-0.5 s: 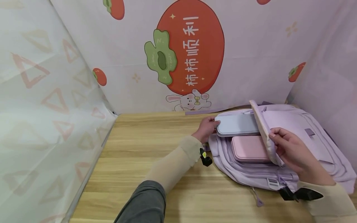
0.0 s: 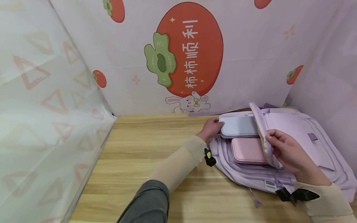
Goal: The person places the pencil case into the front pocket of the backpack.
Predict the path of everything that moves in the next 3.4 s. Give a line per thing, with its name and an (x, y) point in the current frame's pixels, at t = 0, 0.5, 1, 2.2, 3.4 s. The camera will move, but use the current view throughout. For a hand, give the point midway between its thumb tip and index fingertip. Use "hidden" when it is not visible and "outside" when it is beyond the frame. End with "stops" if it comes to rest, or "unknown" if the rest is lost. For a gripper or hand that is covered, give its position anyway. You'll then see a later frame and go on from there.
light blue pencil case: (241, 126) (242, 127) (239, 130) (233, 134) (233, 134)
left hand: (224, 121) (221, 122) (223, 123) (229, 127) unknown

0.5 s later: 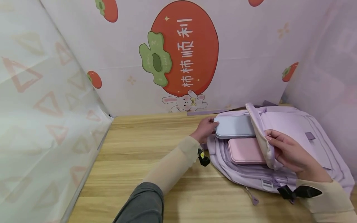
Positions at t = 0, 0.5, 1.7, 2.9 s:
light blue pencil case: (237, 126) (233, 129) (228, 133) (228, 133)
left hand: (218, 121) (220, 122) (226, 126) unknown

